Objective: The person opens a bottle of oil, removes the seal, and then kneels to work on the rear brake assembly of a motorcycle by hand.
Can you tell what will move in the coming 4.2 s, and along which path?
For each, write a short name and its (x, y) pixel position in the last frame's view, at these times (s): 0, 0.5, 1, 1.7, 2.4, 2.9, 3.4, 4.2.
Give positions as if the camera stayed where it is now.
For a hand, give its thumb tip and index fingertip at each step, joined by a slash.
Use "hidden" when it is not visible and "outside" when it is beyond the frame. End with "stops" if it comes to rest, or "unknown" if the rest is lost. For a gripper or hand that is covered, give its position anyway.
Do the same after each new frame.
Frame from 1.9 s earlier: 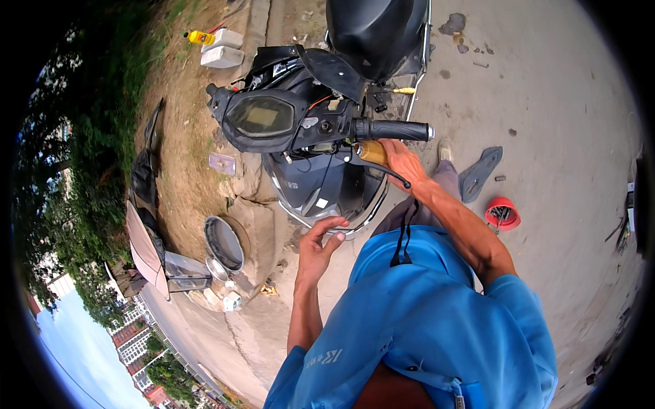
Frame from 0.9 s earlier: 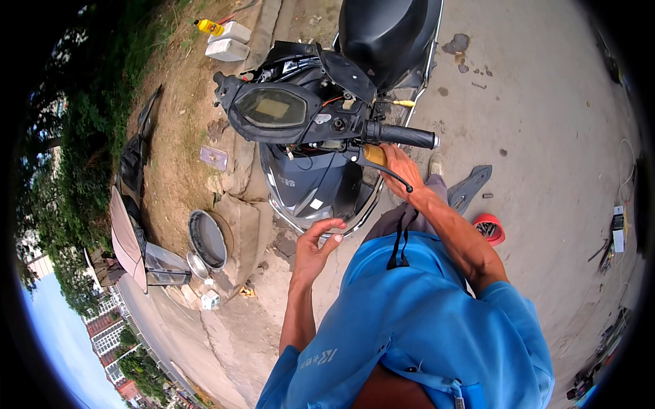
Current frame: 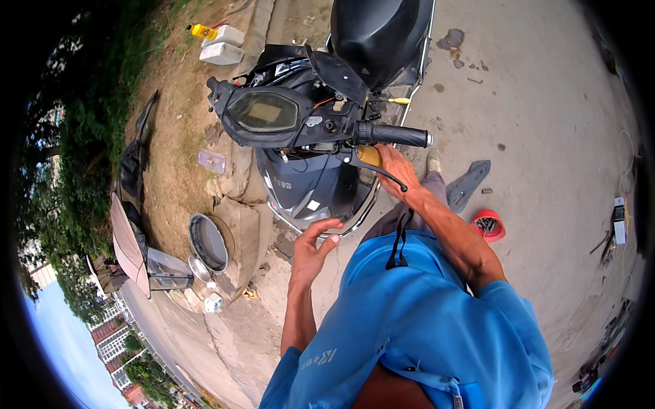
gold oil bottle: (369, 156) (369, 155) (370, 156) (369, 155) (370, 155) (370, 156) (372, 166) (335, 197)
left hand: (340, 238)/(338, 222) (338, 238)/(336, 222) (337, 237)/(336, 222) (340, 236)/(337, 220) (339, 236)/(337, 219) (339, 235)/(337, 218) (339, 231)/(336, 214) (318, 200)/(311, 181)
right hand: (384, 169)/(377, 147) (382, 168)/(378, 145) (383, 169)/(378, 145) (382, 166)/(378, 145) (379, 168)/(380, 141) (378, 169)/(379, 143) (381, 180)/(382, 156) (342, 217)/(347, 183)

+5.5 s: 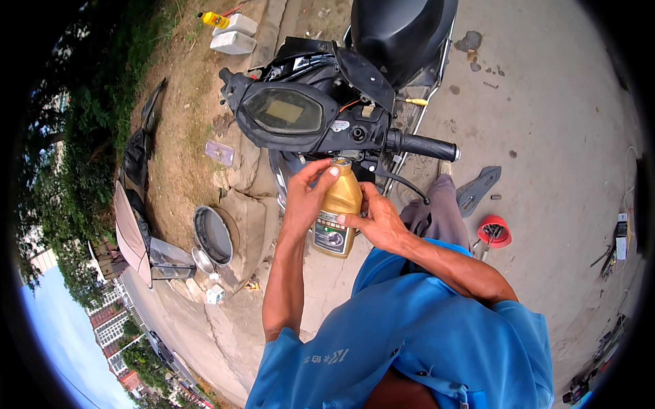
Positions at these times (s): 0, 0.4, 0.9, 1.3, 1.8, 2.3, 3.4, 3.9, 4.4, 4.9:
gold oil bottle: (337, 210) (335, 211) (335, 212) (334, 213) (333, 214) (332, 215) (339, 203) (378, 233) (429, 199) (418, 143)
left hand: (336, 170)/(334, 163) (335, 168)/(334, 162) (335, 166)/(334, 164) (334, 166)/(333, 164) (334, 165)/(334, 164) (334, 165)/(333, 165) (323, 199)/(320, 177) (372, 252)/(364, 224) (428, 210)/(417, 194) (425, 155)/(412, 154)
right hand: (341, 219)/(355, 190) (341, 220)/(353, 194) (339, 220)/(351, 195) (340, 221)/(351, 197) (336, 220)/(350, 198) (338, 222)/(350, 199) (346, 226)/(350, 189) (396, 243)/(389, 217) (444, 203)/(432, 185) (529, 180)/(532, 154)

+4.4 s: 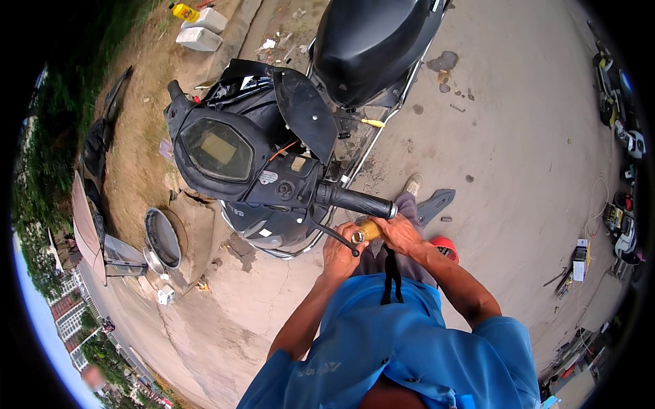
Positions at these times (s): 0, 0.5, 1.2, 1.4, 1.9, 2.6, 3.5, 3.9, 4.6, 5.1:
gold oil bottle: (368, 231) (366, 169) (371, 145) (354, 140) (330, 115) (323, 116) hidden hidden hidden hidden
left hand: (366, 242)/(356, 226) (372, 182)/(358, 181) (371, 146)/(361, 154) (354, 141)/(346, 152) (332, 113)/(324, 124) (324, 115)/(313, 120) (344, 138)/(329, 147) (442, 128)/(431, 133) (490, 24)/(486, 30) outside
right hand: (385, 234)/(373, 217) (480, 215)/(488, 190) (516, 193)/(525, 178) (529, 183)/(537, 169) (550, 163)/(553, 153) (555, 147)/(554, 132) (558, 121)/(561, 125) (546, 54)/(547, 55) outside (394, 7)/(394, 8)

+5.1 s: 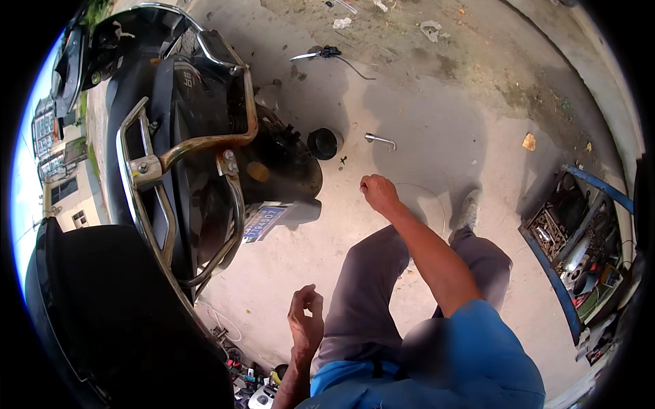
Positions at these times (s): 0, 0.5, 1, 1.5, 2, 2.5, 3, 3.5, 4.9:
small metal bleeder screw: (343, 160) (335, 156) (325, 151) (313, 154) (315, 147) (313, 142) (312, 149) (314, 150) (302, 158)
left hand: (316, 296)/(311, 287) (360, 224)/(341, 219) (326, 166)/(319, 164) (314, 159)/(308, 157) (313, 156)/(318, 151) (313, 154)/(318, 150) (310, 155)/(309, 149) (316, 154)/(314, 149) (304, 161)/(305, 157)
right hand: (362, 185)/(363, 183) (340, 169)/(337, 162) (328, 151)/(324, 150) (318, 152)/(310, 151) (318, 150)/(312, 147) (315, 146)/(311, 145) (318, 145)/(313, 143) (319, 148)/(325, 148) (309, 157)/(316, 155)

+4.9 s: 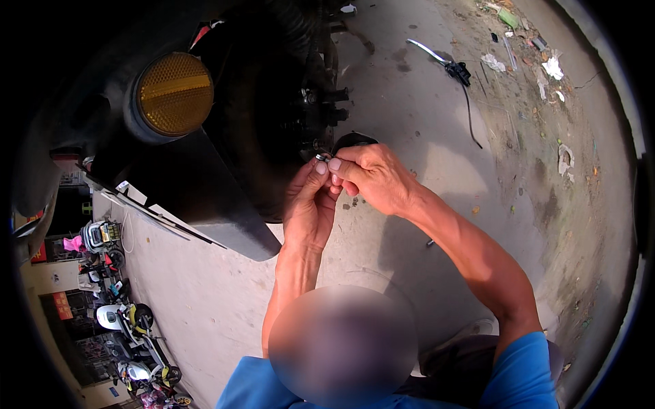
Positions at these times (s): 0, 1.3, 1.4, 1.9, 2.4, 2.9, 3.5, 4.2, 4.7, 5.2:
small metal bleeder screw: (322, 157) hidden hidden hidden hidden hidden hidden (289, 117) (289, 117) hidden
L-shaped socket wrench: (430, 242) (430, 242) (430, 242) (430, 242) (430, 242) (430, 242) hidden hidden (428, 195) (361, 135)
left hand: (319, 164)/(328, 160) (310, 177)/(320, 161) (311, 178)/(320, 163) (329, 194)/(336, 182) (331, 197)/(339, 186) (333, 199)/(340, 188) (315, 174)/(297, 157) (296, 137)/(289, 128) (283, 146)/(274, 136) (322, 164)/(326, 161)
right hand: (333, 166)/(344, 172) (308, 141)/(326, 144) (311, 139)/(329, 145) (301, 131)/(317, 142) (290, 122)/(308, 132) (296, 127)/(317, 136) (292, 125)/(307, 142) (413, 213)/(409, 211) (399, 184)/(400, 189) (339, 151)/(340, 144)

